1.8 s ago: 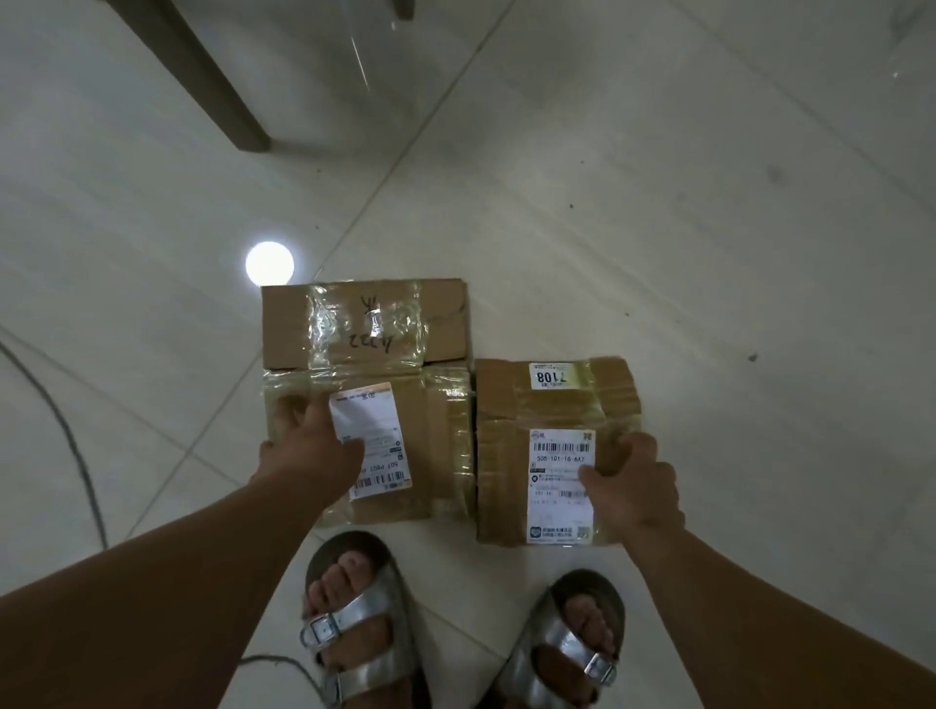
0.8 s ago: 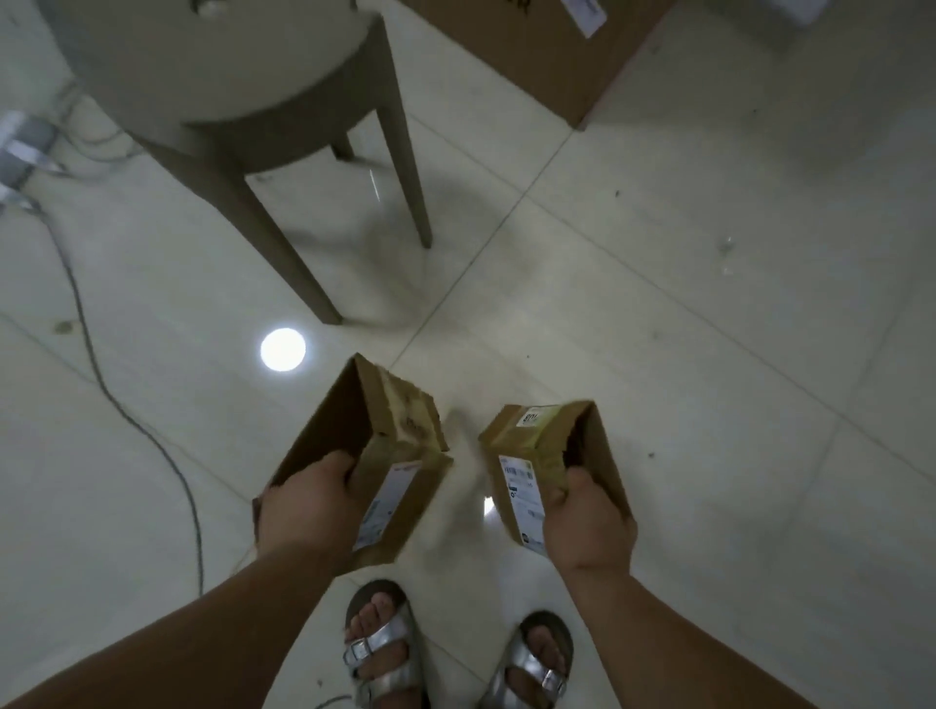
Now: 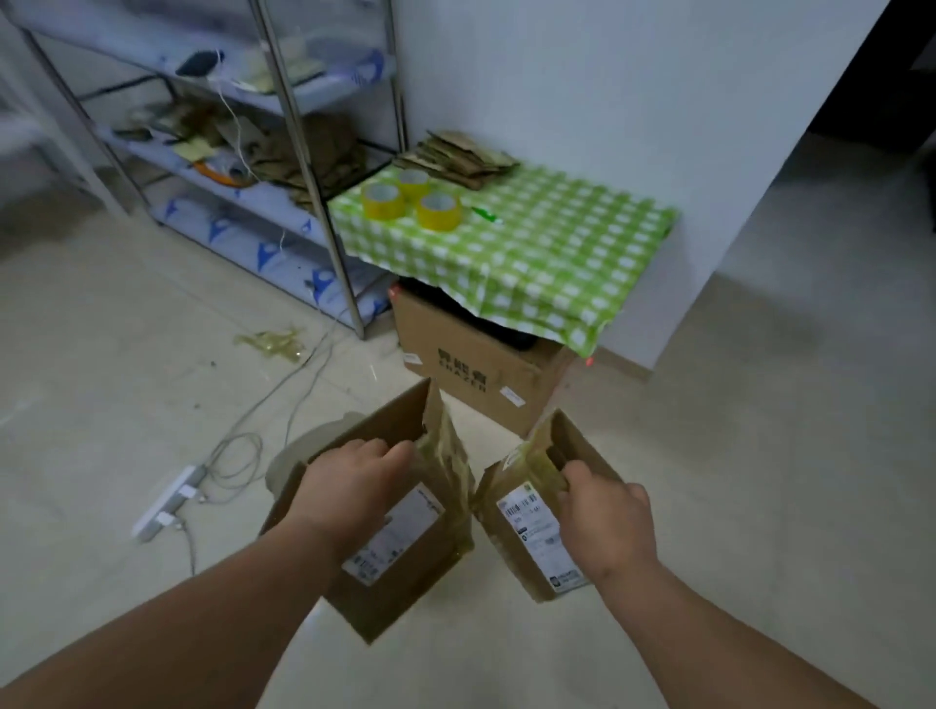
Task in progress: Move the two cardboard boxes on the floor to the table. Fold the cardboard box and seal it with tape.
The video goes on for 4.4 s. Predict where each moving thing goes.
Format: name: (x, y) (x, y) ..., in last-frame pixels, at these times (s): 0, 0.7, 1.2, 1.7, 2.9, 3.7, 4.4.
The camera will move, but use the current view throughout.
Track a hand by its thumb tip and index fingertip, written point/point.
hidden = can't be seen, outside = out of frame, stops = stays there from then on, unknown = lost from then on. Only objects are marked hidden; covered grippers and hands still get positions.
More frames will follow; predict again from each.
large flattened cardboard box: (383, 512) (377, 195) (401, 106) (416, 81) (456, 143) stops
small cardboard box: (548, 507) (512, 216) (508, 119) (499, 102) (539, 106) (533, 88) (545, 146)
left hand: (401, 507)/(418, 458) (374, 126)/(382, 120) (370, 49)/(370, 39) (380, 34)/(382, 32) (449, 112)/(448, 114) (507, 102)/(501, 71) (521, 145)/(533, 114)
right hand: (573, 496)/(565, 493) (551, 170)/(537, 173) (547, 90)/(542, 89) (529, 87)/(529, 85) (564, 109)/(569, 104) (553, 83)/(546, 77) (573, 149)/(591, 158)

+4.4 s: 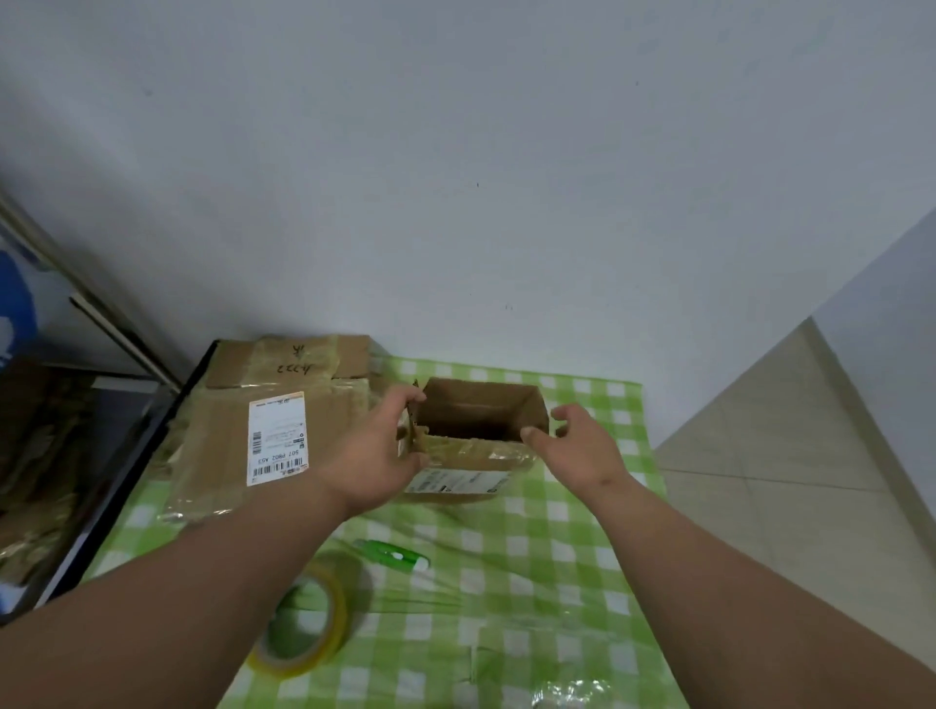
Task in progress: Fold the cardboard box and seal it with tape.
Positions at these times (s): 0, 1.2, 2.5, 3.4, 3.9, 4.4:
small cardboard box: (471, 439) (458, 462) (450, 471) (462, 516) (451, 515) (473, 540)
left hand: (425, 455)/(430, 399) (414, 471)/(415, 444) (423, 490)/(423, 421) (422, 532)/(432, 488) (390, 520)/(408, 468) (215, 574)/(227, 533)
right hand: (524, 431)/(548, 415) (503, 480)/(508, 450) (478, 499)/(474, 442) (489, 546)/(484, 481) (481, 527)/(483, 491) (346, 531)/(341, 515)

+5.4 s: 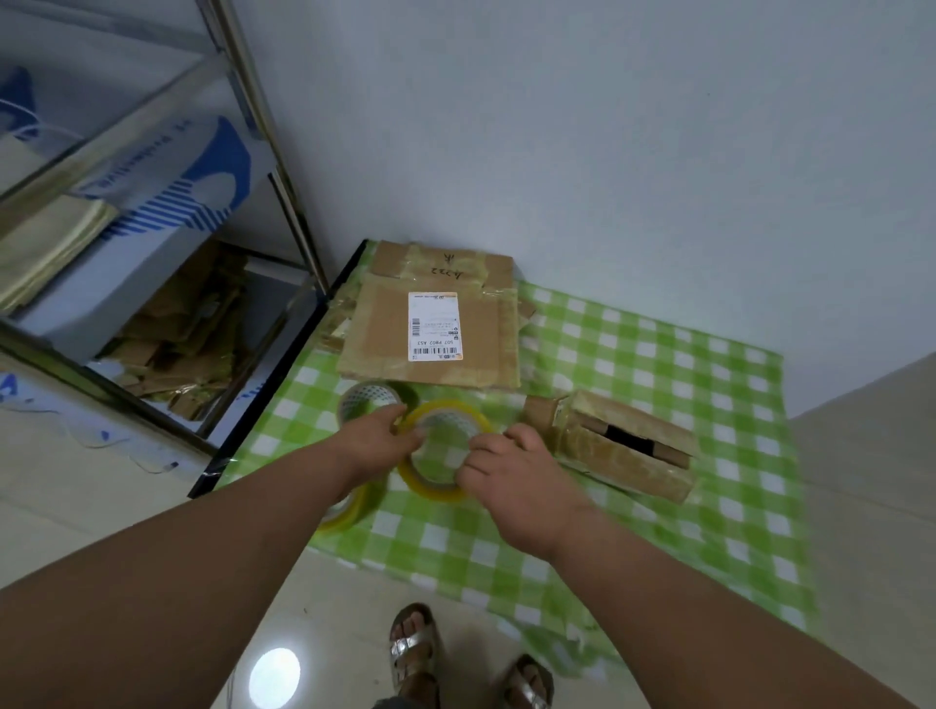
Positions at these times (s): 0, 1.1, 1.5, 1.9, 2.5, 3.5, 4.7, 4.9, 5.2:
yellowish packing tape roll: (443, 449) (667, 397) (688, 400) (699, 405) (747, 460) (690, 427) (744, 477) (742, 477) (732, 490)
left hand: (425, 425)/(411, 409) (633, 355)/(631, 365) (664, 382)/(655, 384) (651, 356)/(647, 363) (575, 377)/(572, 381) (542, 392)/(547, 389) (536, 386)/(541, 385) (536, 383)/(539, 384) (533, 390)/(535, 391)
right hand: (491, 489)/(461, 477) (690, 410)/(687, 396) (726, 403)/(739, 418) (743, 402)/(769, 428) (772, 438)/(808, 454) (731, 408)/(744, 431) (730, 428)/(733, 435) (728, 437)/(740, 445) (714, 447)/(720, 449)

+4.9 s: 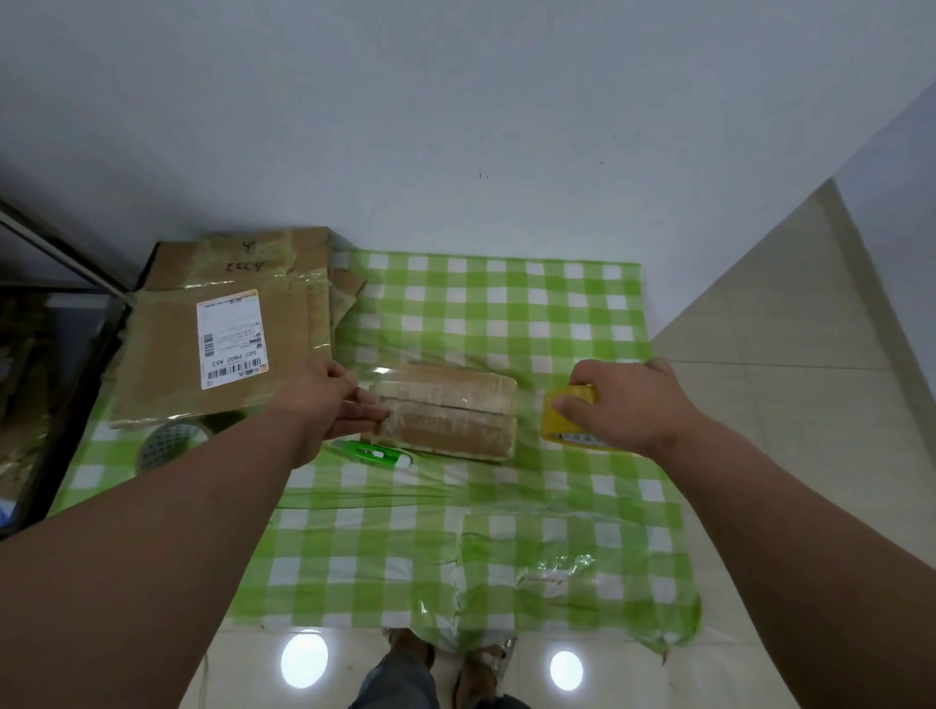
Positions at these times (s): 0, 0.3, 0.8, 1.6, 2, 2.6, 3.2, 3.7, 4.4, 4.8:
small cardboard box: (443, 412) (443, 412) (449, 412) (448, 411) (451, 408) (451, 411) (448, 366) (442, 372) (423, 355) (418, 355)
yellowish packing tape roll: (588, 418) (587, 430) (550, 421) (541, 415) (540, 405) (539, 420) (518, 448) (494, 458) (454, 465) (450, 484)
left hand: (352, 377)/(352, 378) (352, 385)/(351, 387) (361, 378)/(362, 382) (383, 372)/(385, 401) (409, 379)/(389, 402) (400, 380)/(395, 383) (429, 319)/(410, 287) (466, 421)/(430, 344) (429, 402)/(423, 336) (433, 413)/(424, 357)
right hand: (552, 388)/(572, 390) (548, 398)/(562, 394) (526, 401)/(544, 408) (522, 392)/(517, 402) (493, 406)/(522, 411) (518, 417)/(518, 413) (510, 425)/(494, 409) (473, 445)/(499, 425) (455, 461)/(453, 456) (453, 466)/(451, 466)

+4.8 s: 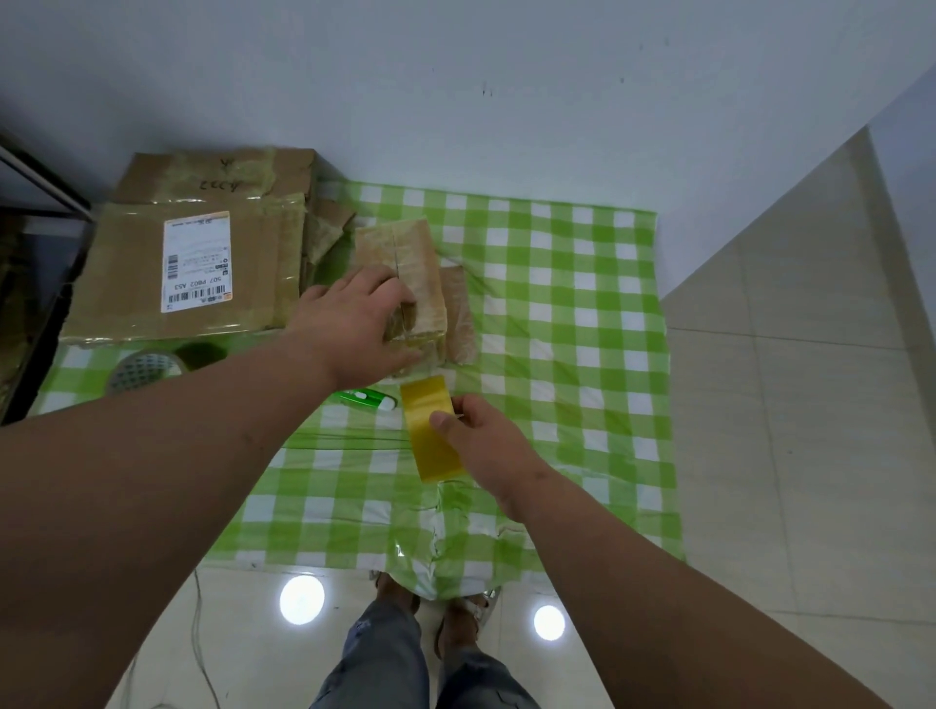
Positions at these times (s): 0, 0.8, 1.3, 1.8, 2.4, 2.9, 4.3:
yellowish packing tape roll: (431, 428) (428, 411) (418, 406) (418, 406) (418, 406) (418, 406) (433, 416)
green utility knife: (364, 398) (364, 398) (364, 398) (340, 391) (299, 375) (467, 372) (428, 353)
left hand: (418, 353)/(411, 294) (379, 357)/(385, 290) (247, 410)/(235, 355) (220, 409)/(225, 370) (226, 393)/(225, 350) (373, 388)/(357, 338) (425, 409)/(376, 306)
right hand: (435, 409)/(434, 410) (433, 389)/(447, 366) (378, 380)/(369, 362) (349, 428)/(350, 405) (309, 394)/(307, 374) (478, 380)/(460, 358) (436, 348)/(435, 348)

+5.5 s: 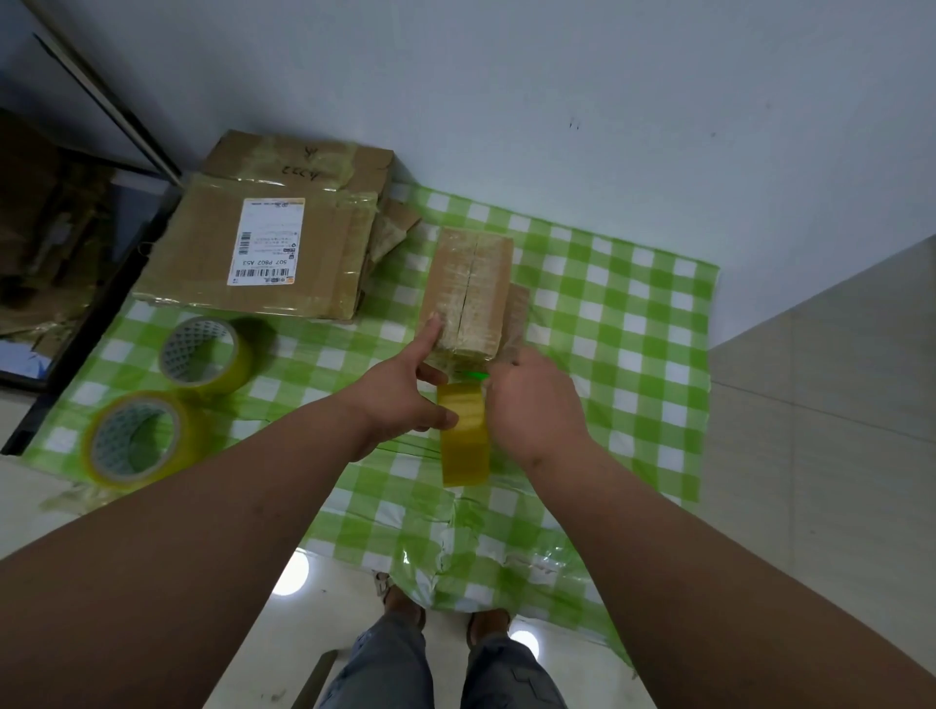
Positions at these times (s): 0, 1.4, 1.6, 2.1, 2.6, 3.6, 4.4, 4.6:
yellowish packing tape roll: (464, 433) (454, 438) (455, 437) (463, 442) (482, 418) (425, 410) (528, 354) (554, 345)
green utility knife: (478, 376) hidden hidden hidden (522, 438) stops
left hand: (454, 427)/(438, 313) (441, 404)/(443, 313) (447, 338)/(435, 312) (445, 367)/(441, 317) (466, 327)/(463, 315) (372, 359)/(367, 368) (350, 308)/(348, 314) (359, 307)/(357, 315)
right hand: (498, 381)/(494, 379) (459, 385)/(463, 383) (459, 385)/(463, 384) (483, 399)/(488, 399) (475, 366)/(479, 373) (446, 417)/(452, 415) (522, 316)/(544, 340) (526, 292)/(562, 323)

